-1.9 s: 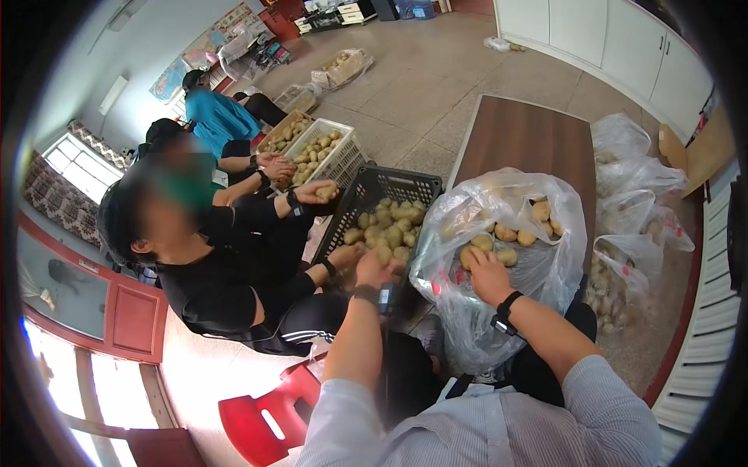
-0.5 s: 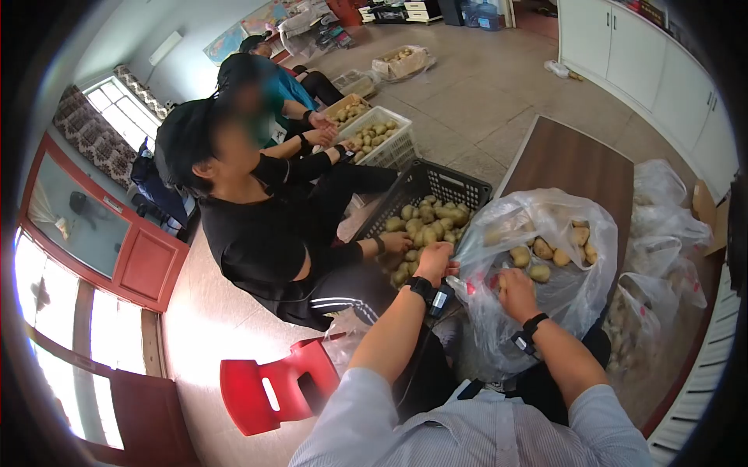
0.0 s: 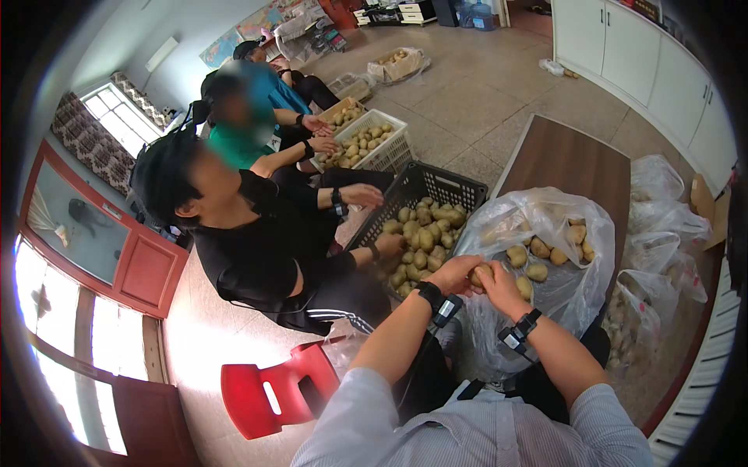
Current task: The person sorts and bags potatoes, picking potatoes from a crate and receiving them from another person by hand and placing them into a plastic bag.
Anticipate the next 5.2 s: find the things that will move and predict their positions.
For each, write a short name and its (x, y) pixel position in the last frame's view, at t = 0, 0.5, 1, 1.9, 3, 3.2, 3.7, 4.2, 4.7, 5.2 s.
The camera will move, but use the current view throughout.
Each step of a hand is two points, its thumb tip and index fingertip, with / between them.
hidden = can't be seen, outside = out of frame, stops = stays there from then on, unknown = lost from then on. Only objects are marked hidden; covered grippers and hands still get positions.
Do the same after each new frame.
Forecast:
yellow potato: (480, 276) (471, 265) (446, 247) (425, 254) hidden hidden hidden hidden hidden hidden
yellow potato: (524, 287) (525, 285) (525, 283) (525, 290) (507, 284) (496, 282) (482, 272) (438, 252) (420, 254) (413, 255)
yellow potato: (536, 271) (536, 271) (536, 271) (536, 271) (536, 271) (536, 271) (536, 271) (537, 265) (540, 279) (534, 287)
left hand: (482, 258)/(487, 268) (472, 245)/(475, 257) (437, 235)/(443, 241) (420, 246)/(424, 245) (479, 259)/(477, 260) (495, 268)/(496, 271) (482, 262)/(486, 263) (437, 252)/(437, 243) (421, 247)/(421, 248) (415, 255)/(416, 252)
right hand: (481, 272)/(487, 267) (500, 282)/(504, 276) (526, 295)/(521, 285) (525, 302)/(520, 289) (507, 285)/(505, 291) (502, 276)/(496, 287) (502, 269)/(501, 272) (531, 281)/(530, 266) (535, 292)/(533, 280) (536, 281)/(536, 281)

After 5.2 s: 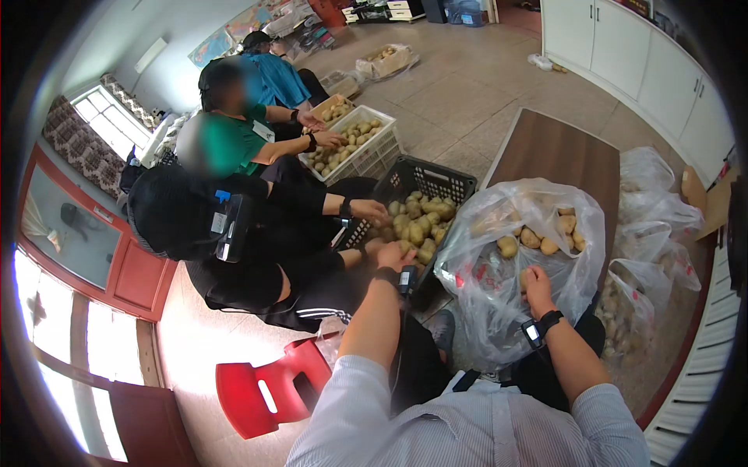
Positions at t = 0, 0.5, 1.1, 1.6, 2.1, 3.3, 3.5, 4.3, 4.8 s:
clear plastic bag of potatoes: (520, 269) (520, 269) (520, 269) (520, 269) (519, 272) (513, 285) (513, 282) (518, 266) (517, 272)
yellow potato: (526, 277) (520, 278) (478, 269) (434, 237) (407, 252) hidden hidden hidden hidden
left hand: (406, 248)/(406, 245) (400, 254)/(395, 251) (455, 242)/(457, 247) (430, 232)/(435, 235) (403, 235)/(403, 237) (479, 269)/(479, 270) (479, 269)/(478, 269) (467, 236)/(462, 230) (471, 239)/(464, 234)
right hand: (527, 270)/(527, 270) (515, 282)/(518, 271) (483, 263)/(481, 271) (476, 305)/(490, 280) (512, 310)/(523, 294) (491, 320)/(497, 320) (522, 266)/(529, 260) (561, 215)/(571, 206) (519, 230)/(525, 220)

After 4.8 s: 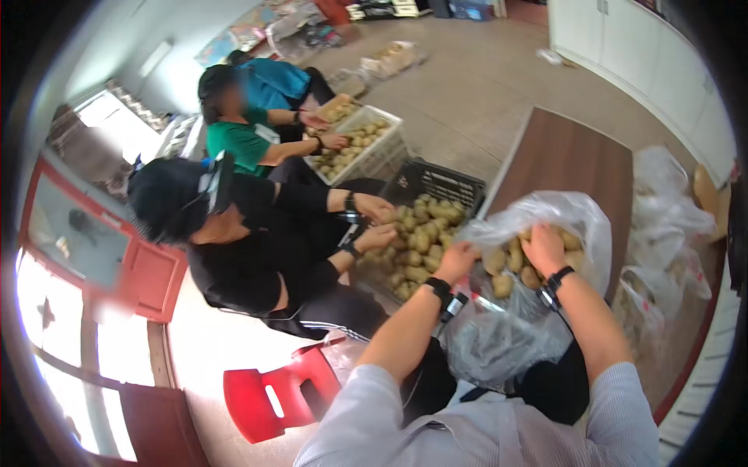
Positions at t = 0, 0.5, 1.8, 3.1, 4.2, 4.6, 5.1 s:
round pale potato: hidden hidden (469, 264) (382, 263) hidden hidden hidden
large oval potato: hidden hidden hidden (537, 251) (534, 254) (516, 269) (485, 272)
left hand: (476, 252)/(470, 245) (477, 250)/(473, 246) (466, 245)/(475, 256) (368, 256)/(382, 255) (405, 243)/(409, 248) (444, 243)/(447, 244) (480, 259)/(484, 263)
right hand: (526, 242)/(534, 232) (525, 242)/(527, 216) (492, 270)/(487, 270) (533, 267)/(538, 245) (531, 267)/(535, 245) (523, 267)/(515, 262) (503, 256)/(491, 277)

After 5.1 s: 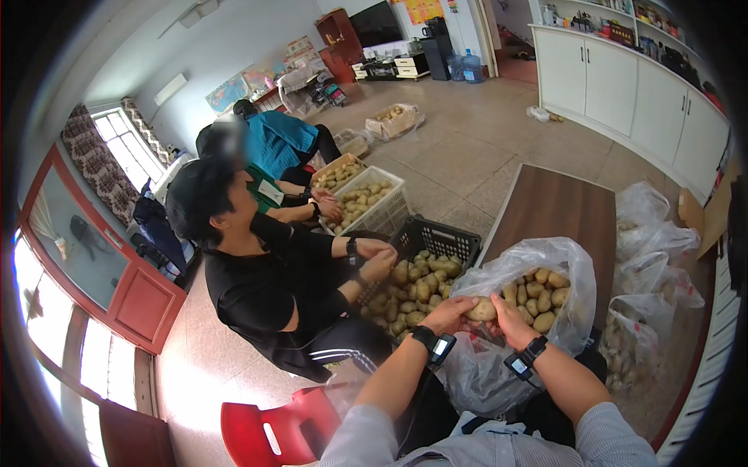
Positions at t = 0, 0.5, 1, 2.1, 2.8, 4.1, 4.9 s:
large oval potato: (482, 309) (464, 296) (416, 295) (396, 299) hidden hidden hidden
small yellow potato: hidden hidden (518, 311) (516, 317) (510, 311) (433, 304) hidden
left hand: (476, 298)/(480, 303) (457, 290)/(462, 291) (405, 289)/(411, 292) (395, 297)/(397, 293) (456, 293)/(456, 297) (433, 292)/(437, 301) (409, 296)/(414, 301)
right hand: (496, 294)/(486, 313) (494, 306)/(493, 314) (518, 316)/(523, 298) (522, 325)/(523, 311) (505, 318)/(513, 305) (536, 322)/(543, 297) (530, 335)/(539, 313)

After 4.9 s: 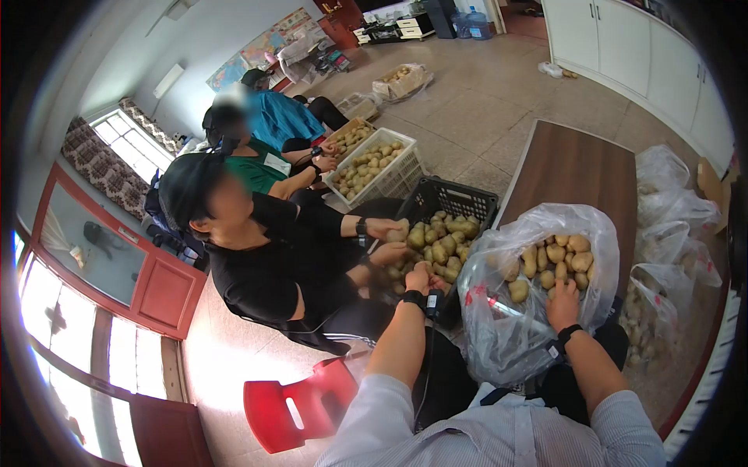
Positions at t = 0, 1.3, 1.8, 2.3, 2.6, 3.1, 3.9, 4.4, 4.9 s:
oval tan potato: (562, 286) (515, 287) (497, 292) (483, 277) (463, 270) (438, 272) hidden hidden hidden
oblong yellow potato: hidden hidden hidden hidden hidden hidden (562, 278) (536, 285) (496, 291)
left hand: (425, 261)/(430, 266) (490, 268)/(487, 273) (502, 273)/(501, 283) (487, 279)/(486, 269) (461, 258)/(466, 265) (435, 260)/(442, 266) (437, 277)/(433, 277) (473, 264)/(473, 267) (499, 271)/(504, 283)
right hand: (550, 303)/(559, 281) (511, 297)/(514, 282) (500, 285)/(503, 289) (536, 278)/(544, 269) (565, 275)/(572, 266) (567, 274)/(578, 255) (559, 287)/(566, 270) (535, 288)/(543, 276) (507, 278)/(504, 281)

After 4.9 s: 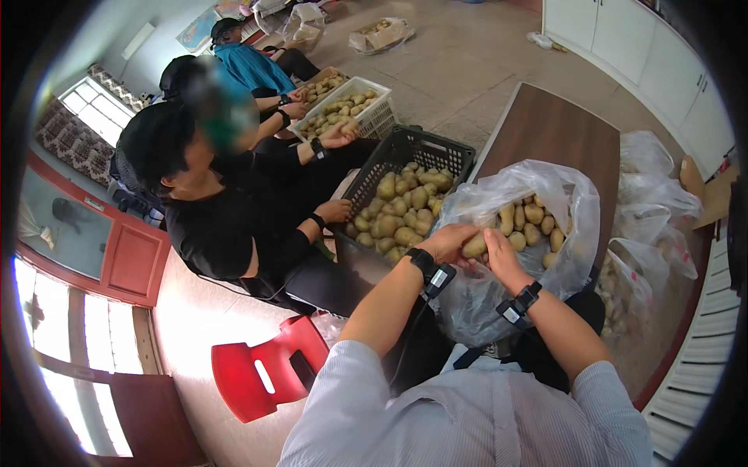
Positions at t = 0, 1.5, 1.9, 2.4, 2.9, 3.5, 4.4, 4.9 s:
oblong yellow potato: (475, 245) (405, 222) (406, 222) (406, 223) hidden hidden hidden hidden
oval brownish potato: hidden hidden hidden hidden (564, 223) (551, 227) (537, 261) (516, 296)
left hand: (478, 224)/(483, 238) (403, 211)/(410, 219) (402, 211)/(408, 218) (402, 214)/(408, 219) (404, 217)/(409, 217) (404, 219)/(406, 215) (464, 231)/(461, 225) (495, 281)/(494, 281)
right hand: (487, 233)/(482, 236) (559, 229)/(562, 233) (557, 237)/(562, 237) (557, 229)/(556, 232) (565, 192)/(561, 191) (550, 236)/(557, 227) (531, 263)/(539, 250) (523, 290)/(515, 294)

